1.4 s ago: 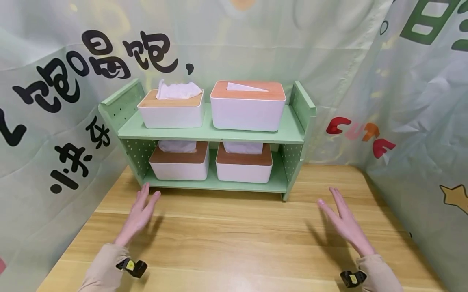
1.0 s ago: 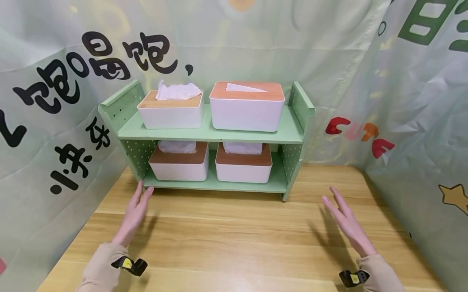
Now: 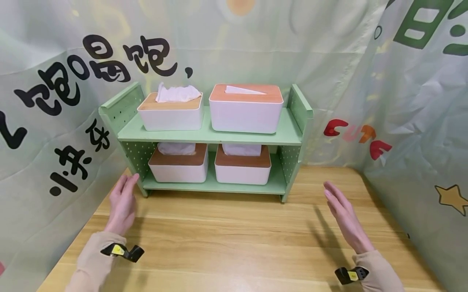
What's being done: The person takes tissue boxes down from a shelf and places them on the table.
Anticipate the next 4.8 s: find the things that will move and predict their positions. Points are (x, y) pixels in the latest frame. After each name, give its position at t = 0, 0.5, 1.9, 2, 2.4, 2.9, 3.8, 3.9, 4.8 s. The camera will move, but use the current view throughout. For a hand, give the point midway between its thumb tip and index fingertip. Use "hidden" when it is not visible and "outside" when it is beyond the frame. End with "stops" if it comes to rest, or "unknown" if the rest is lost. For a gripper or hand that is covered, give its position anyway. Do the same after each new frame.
left hand: (130, 175) (123, 164) (115, 133) (115, 131) (118, 129) stops
right hand: (332, 187) (327, 181) (322, 158) (321, 157) (315, 153) (307, 145) (291, 125) (290, 123) (280, 107)

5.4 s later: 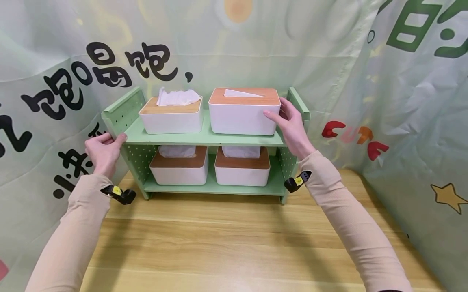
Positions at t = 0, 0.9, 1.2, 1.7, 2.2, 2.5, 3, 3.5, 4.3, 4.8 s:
right hand: (273, 102) (266, 98) (266, 97) (272, 94) (272, 96) (271, 96) (263, 99) (264, 99) (269, 97) (271, 96)

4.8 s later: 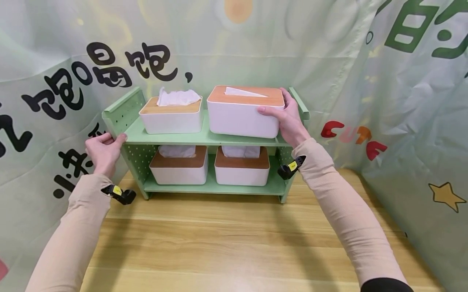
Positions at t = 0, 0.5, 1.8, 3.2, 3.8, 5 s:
white tissue box with wooden lid and flat tissue: (245, 111) (245, 111) (255, 117) (269, 147) (280, 165) (290, 195)
right hand: (271, 96) (269, 96) (283, 99) (298, 133) (308, 152) (316, 185)

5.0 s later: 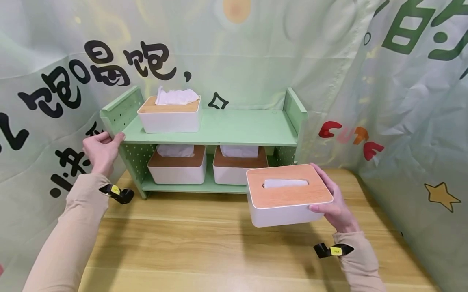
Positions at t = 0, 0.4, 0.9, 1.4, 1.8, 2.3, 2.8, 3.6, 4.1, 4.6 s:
white tissue box with wooden lid and flat tissue: (288, 195) (293, 201) (302, 206) (315, 210) (323, 212) (326, 211) (325, 207) (320, 195) (318, 191) (317, 190)
right hand: (314, 185) (318, 191) (327, 199) (340, 204) (349, 206) (350, 205) (349, 202) (343, 192) (342, 188) (342, 179)

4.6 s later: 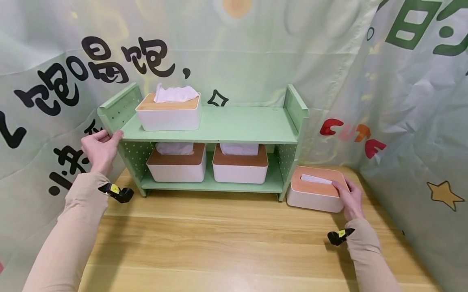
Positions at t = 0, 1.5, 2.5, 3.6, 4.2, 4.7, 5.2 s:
right hand: (343, 178) (340, 169) (344, 171) (357, 157) (356, 141) (351, 135) (333, 138)

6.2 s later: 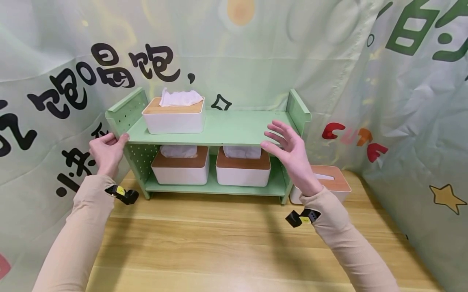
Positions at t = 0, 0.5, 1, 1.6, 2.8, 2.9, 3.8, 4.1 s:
right hand: (271, 132) (255, 128) (242, 121) (219, 112) (194, 108) (194, 108) (198, 110) (197, 113)

